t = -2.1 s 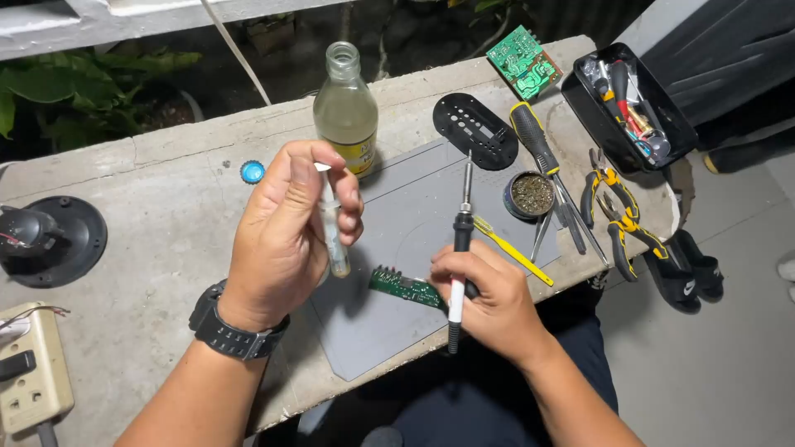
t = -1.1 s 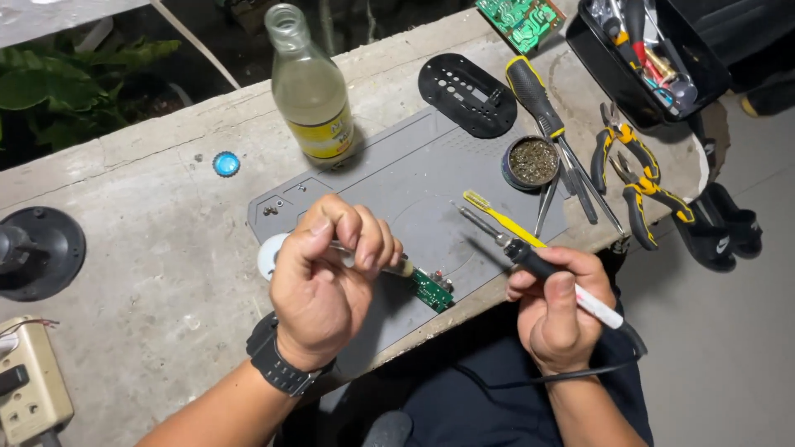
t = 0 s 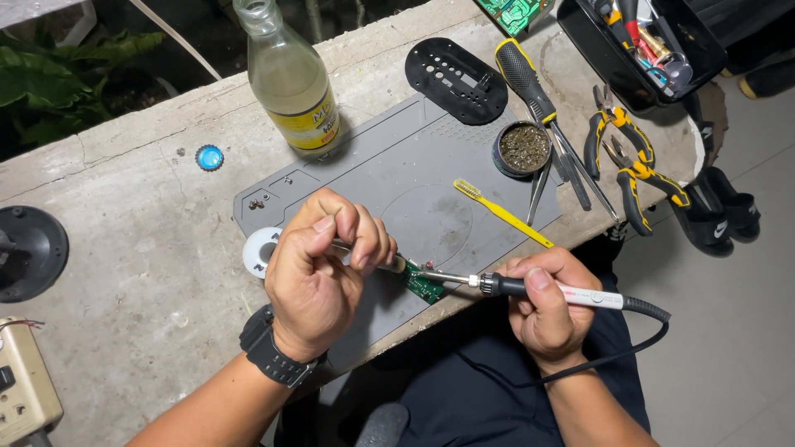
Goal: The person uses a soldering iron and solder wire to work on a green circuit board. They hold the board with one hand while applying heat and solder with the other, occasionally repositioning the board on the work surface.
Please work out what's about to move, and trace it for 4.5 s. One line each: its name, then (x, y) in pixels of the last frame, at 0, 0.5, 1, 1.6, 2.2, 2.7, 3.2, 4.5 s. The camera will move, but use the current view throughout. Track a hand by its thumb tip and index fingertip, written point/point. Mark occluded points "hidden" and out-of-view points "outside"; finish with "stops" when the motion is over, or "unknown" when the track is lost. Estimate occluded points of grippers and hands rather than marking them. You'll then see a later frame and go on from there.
black and white soldering iron: (530, 288) (528, 288) (520, 292) (516, 290) (517, 286) (516, 285) (517, 286) (524, 272)
white flux syringe: (361, 252) (362, 253) (369, 256) (368, 255) (368, 252) (368, 249) (368, 251) (228, 173)
left hand: (330, 229)/(343, 242) (334, 230)/(344, 244) (346, 234)/(356, 250) (346, 235)/(359, 250) (345, 230)/(358, 245) (346, 225)/(358, 241) (348, 227)/(361, 244) (204, 136)/(212, 120)
right hand: (534, 274)/(516, 279) (530, 273)/(513, 280) (521, 278)/(505, 283) (518, 276)/(503, 278) (522, 274)/(504, 277) (520, 270)/(503, 273) (522, 271)/(504, 277) (532, 261)/(514, 262)

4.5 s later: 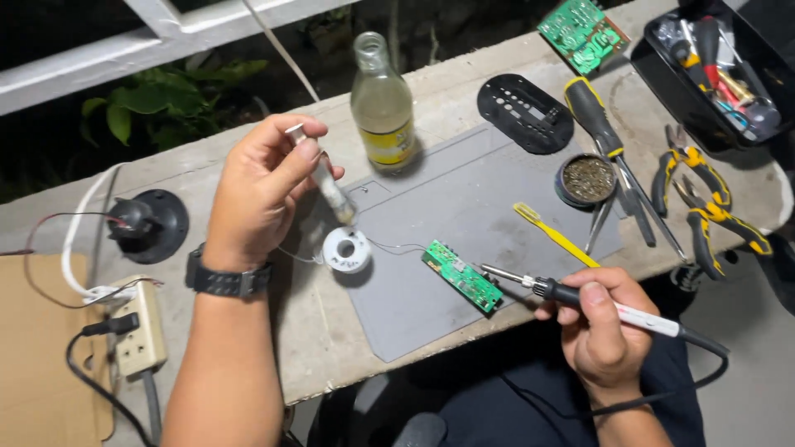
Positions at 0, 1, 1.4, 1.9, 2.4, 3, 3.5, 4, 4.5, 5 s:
black and white soldering iron: (580, 297) (575, 262) (611, 270) (610, 276) (587, 266) (581, 270) (581, 268) (581, 266) (585, 266) (578, 264)
white flux syringe: (324, 178) (306, 221) stops
narrow green circuit board: (462, 277) (462, 277) (464, 281) (466, 290) stops
left hand: (316, 146)/(322, 133) (432, 211)/(428, 215) (417, 275)/(434, 253) (408, 264)/(432, 261) (423, 260)/(444, 265) stops
right hand: (590, 286)/(571, 286) (579, 268)/(574, 249) (632, 259)/(606, 259) (624, 265)/(605, 269) (591, 256)/(578, 260) (585, 257)/(574, 261) (584, 255)/(574, 260) (584, 254)/(574, 261) (588, 254)/(578, 259) (578, 250)/(567, 261)

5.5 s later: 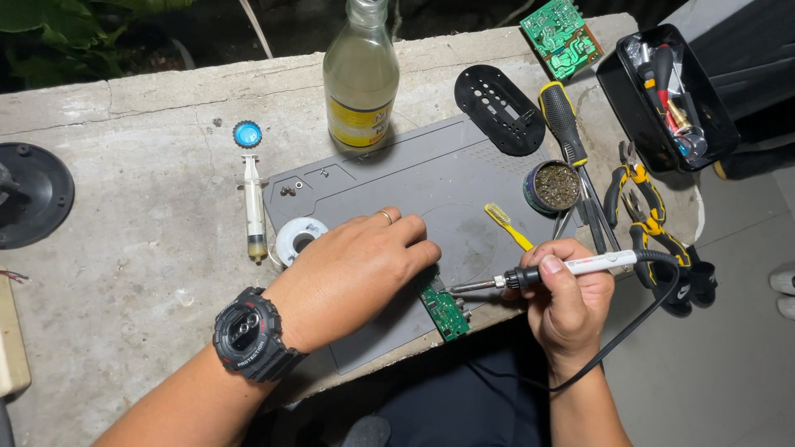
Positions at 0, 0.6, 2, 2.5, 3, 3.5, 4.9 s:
left hand: (396, 262)/(410, 269) (396, 265)/(411, 268) (399, 262)/(410, 266) (395, 263)/(409, 265) (386, 263)/(412, 262) (401, 264)/(425, 260) (400, 259)/(411, 261)
right hand: (546, 258)/(534, 267) (546, 259)/(532, 267) (539, 257)/(528, 264) (546, 258)/(535, 262) (546, 259)/(532, 265) (543, 259)/(530, 265) (539, 243)/(528, 259)

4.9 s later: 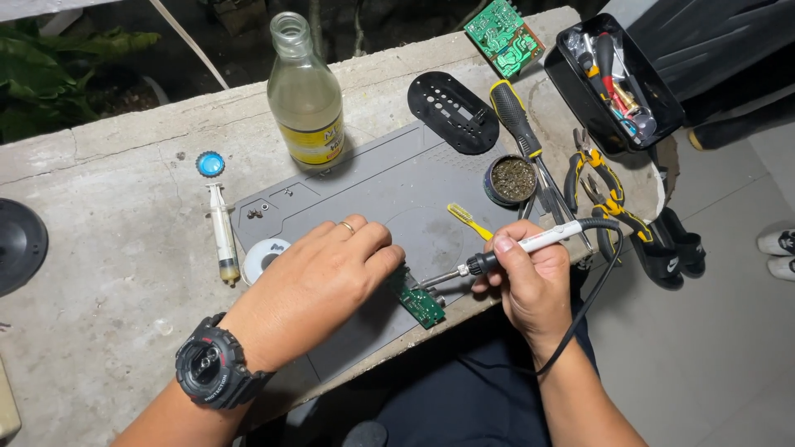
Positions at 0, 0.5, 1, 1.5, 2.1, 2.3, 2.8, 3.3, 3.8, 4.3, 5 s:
black and white soldering iron: (502, 256) (527, 247) (513, 223) (524, 224) (593, 210) (587, 209) (589, 234) (503, 258) (498, 258) (529, 258) (542, 211)
left hand: (366, 268)/(376, 268) (353, 261)/(364, 265) (345, 263)/(359, 266) (341, 265)/(360, 265) (334, 265)/(364, 260) (345, 266)/(363, 262) (348, 261)/(358, 269) (353, 263)/(363, 268) (352, 262)/(359, 269) (334, 266)/(363, 267) (345, 269)/(363, 265)
right hand: (500, 237)/(493, 254) (527, 228)/(514, 243) (498, 216)/(502, 209) (508, 223)/(514, 210) (582, 205)/(592, 199) (578, 203)/(586, 197) (595, 230)/(593, 223) (505, 246)/(503, 249) (501, 245)/(499, 250) (533, 248)/(529, 249) (527, 206)/(533, 199)

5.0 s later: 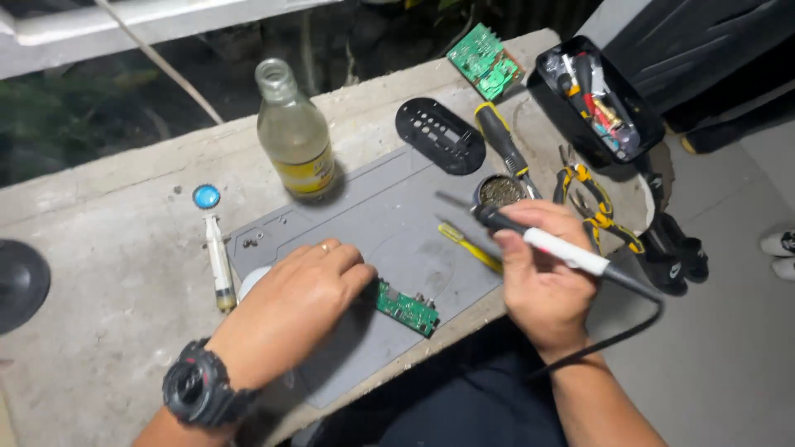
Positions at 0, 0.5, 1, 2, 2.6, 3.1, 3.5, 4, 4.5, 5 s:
black and white soldering iron: (523, 232) (521, 251) (591, 230) (563, 248) (568, 246) (514, 281) (501, 263) (496, 262) (494, 261) (510, 262)
right hand: (507, 228)/(514, 220) (508, 251)/(514, 238) (588, 231)/(592, 220) (549, 238)/(539, 259) (554, 246)/(553, 254) (523, 268)/(520, 267) (503, 249)/(506, 249) (497, 246)/(504, 244) (495, 245)/(503, 245) (515, 246)/(518, 246)

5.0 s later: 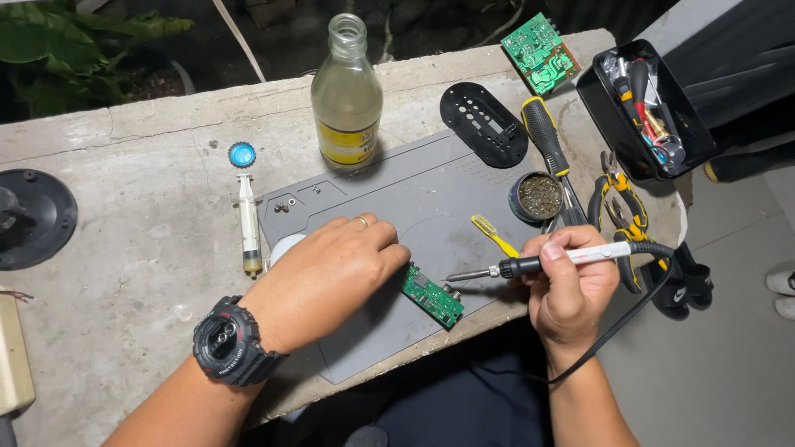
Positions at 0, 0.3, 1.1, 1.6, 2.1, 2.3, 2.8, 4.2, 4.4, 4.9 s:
black and white soldering iron: (542, 262) (543, 271) (545, 279) (578, 297) (550, 305) (553, 295) (558, 261) (548, 267) (550, 268) (563, 269)
left hand: (372, 266)/(378, 273) (374, 266)/(380, 274) (374, 268)/(379, 276) (365, 269)/(382, 273) (370, 270)/(382, 276) (373, 268)/(382, 277) (373, 265)/(383, 275) (386, 260)/(402, 262) (386, 260)/(401, 263) (387, 261)/(396, 266)
right hand: (549, 247)/(551, 247) (549, 256)/(551, 256) (550, 264)/(553, 265) (587, 286)/(589, 284) (558, 293)/(560, 291) (557, 279)/(560, 275) (563, 246)/(563, 241) (550, 252)/(551, 246) (553, 253)/(554, 246) (568, 254)/(567, 247)

